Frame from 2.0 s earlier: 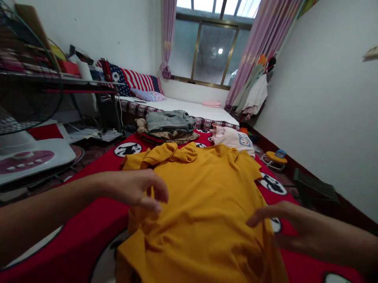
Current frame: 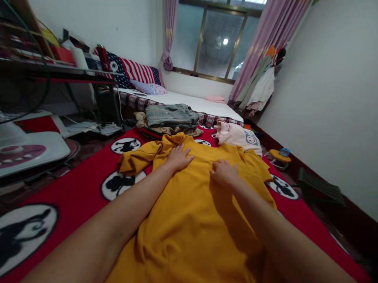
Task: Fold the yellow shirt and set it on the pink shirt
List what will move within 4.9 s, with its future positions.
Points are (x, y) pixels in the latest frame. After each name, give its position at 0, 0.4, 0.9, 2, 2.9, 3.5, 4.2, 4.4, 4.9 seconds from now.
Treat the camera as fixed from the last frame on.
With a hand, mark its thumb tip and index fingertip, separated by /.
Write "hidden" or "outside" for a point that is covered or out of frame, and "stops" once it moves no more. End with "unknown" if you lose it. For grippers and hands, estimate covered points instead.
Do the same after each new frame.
yellow shirt: (198, 200) (198, 200) (190, 200) (197, 209) (219, 202) (217, 202) (214, 196) (217, 198) (214, 203)
left hand: (193, 156)/(189, 148) (183, 170)/(183, 159) (130, 159)/(134, 147) (154, 204)/(142, 194) (236, 260)/(226, 260) (205, 184)/(201, 167) (206, 186)/(204, 164) (208, 188)/(205, 167) (208, 187)/(205, 171)
right hand: (215, 170)/(215, 168) (211, 170)/(206, 164) (206, 168)/(202, 162) (224, 166)/(234, 154) (236, 165)/(237, 158) (251, 164)/(251, 160) (216, 143)/(216, 144) (225, 150)/(224, 150) (198, 150)/(196, 150)

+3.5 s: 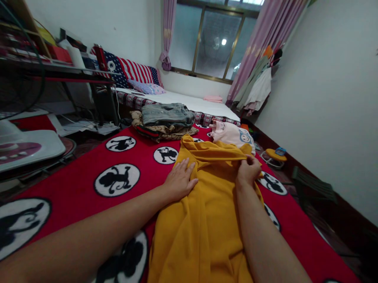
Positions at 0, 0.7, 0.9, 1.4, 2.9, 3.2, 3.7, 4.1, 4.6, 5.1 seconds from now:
yellow shirt: (210, 198) (206, 192) (209, 194) (205, 198) (217, 207) (215, 204) (216, 203) (207, 204) (205, 206) (202, 208)
left hand: (197, 180)/(195, 164) (198, 182)/(197, 161) (200, 183)/(198, 164) (200, 183)/(198, 168) (201, 207)/(205, 173) (202, 206)/(205, 175) (202, 207)/(206, 175) (177, 148)/(183, 148) (194, 168)/(193, 164) (206, 188)/(199, 189)
right hand: (243, 161)/(243, 157) (209, 141)/(210, 142) (218, 148)/(218, 148) (193, 148)/(190, 148) (253, 170)/(254, 161) (250, 169)/(253, 163) (281, 158)/(279, 159) (285, 128)/(265, 132) (219, 158)/(219, 165) (217, 172)/(223, 170)

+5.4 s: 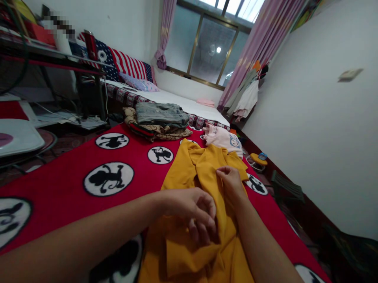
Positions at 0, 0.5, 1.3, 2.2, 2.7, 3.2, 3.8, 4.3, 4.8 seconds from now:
yellow shirt: (204, 189) (203, 203) (203, 209) (200, 209) (199, 209) (202, 207) (203, 204) (201, 198) (198, 196)
left hand: (221, 227)/(214, 219) (200, 189)/(204, 180) (190, 206)/(206, 205) (202, 187)/(203, 176) (207, 170)/(204, 172) (189, 207)/(189, 204) (195, 196)/(200, 186) (195, 192)/(196, 191) (186, 181)/(195, 183)
right hand: (219, 167)/(219, 168) (201, 160)/(199, 159) (221, 202)/(209, 184) (208, 186)/(205, 184) (222, 176)/(216, 176) (243, 196)/(223, 196) (205, 157)/(203, 155) (205, 145)/(204, 147) (203, 138)/(202, 139)

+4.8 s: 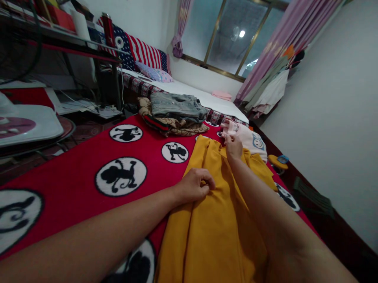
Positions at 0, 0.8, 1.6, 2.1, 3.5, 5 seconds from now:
yellow shirt: (216, 204) (218, 217) (218, 209) (220, 213) (217, 215) (209, 199)
left hand: (204, 187)/(214, 191) (209, 188)/(212, 172) (210, 189)/(217, 179) (211, 185)/(215, 181) (226, 155)/(221, 151) (217, 169)/(222, 159)
right hand: (224, 136)/(222, 137) (218, 182)/(214, 180) (257, 180)/(262, 165) (297, 156)/(301, 154) outside (229, 153)/(233, 146)

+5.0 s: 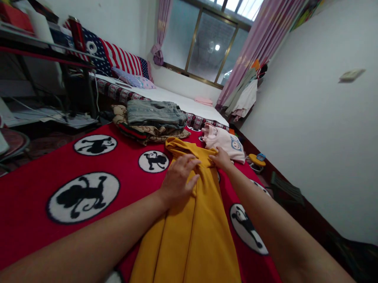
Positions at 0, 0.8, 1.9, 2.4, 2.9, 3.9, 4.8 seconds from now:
yellow shirt: (192, 206) (187, 202) (187, 206) (181, 218) (189, 230) (212, 258) (190, 228)
left hand: (196, 174)/(200, 164) (175, 157)/(177, 143) (165, 156)/(171, 150) (156, 148)/(157, 142) (162, 114)/(176, 113) (188, 259)/(197, 260) (187, 186)/(191, 181)
right hand: (210, 156)/(214, 149) (193, 147)/(194, 148) (205, 158)/(201, 151) (188, 174)/(194, 162) (219, 163)/(214, 158) (220, 170)/(222, 165) (208, 196)/(204, 185)

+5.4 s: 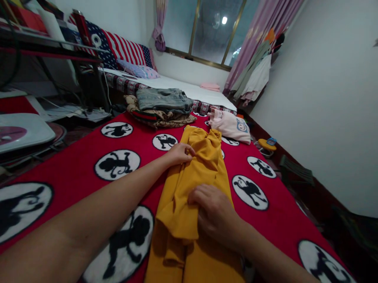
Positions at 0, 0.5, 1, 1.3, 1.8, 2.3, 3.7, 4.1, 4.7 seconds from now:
yellow shirt: (190, 187) (196, 188) (196, 180) (197, 182) (196, 182) (196, 182) (198, 183) (201, 178) (201, 142)
left hand: (191, 159)/(195, 157) (195, 160)/(195, 158) (191, 151)/(196, 147) (192, 147)/(193, 141) (193, 146)/(192, 152) (186, 151)/(194, 152) (153, 204)/(176, 209) (174, 217)/(186, 221) (197, 144)/(194, 137)
right hand: (201, 206)/(194, 206) (216, 150)/(214, 153) unknown

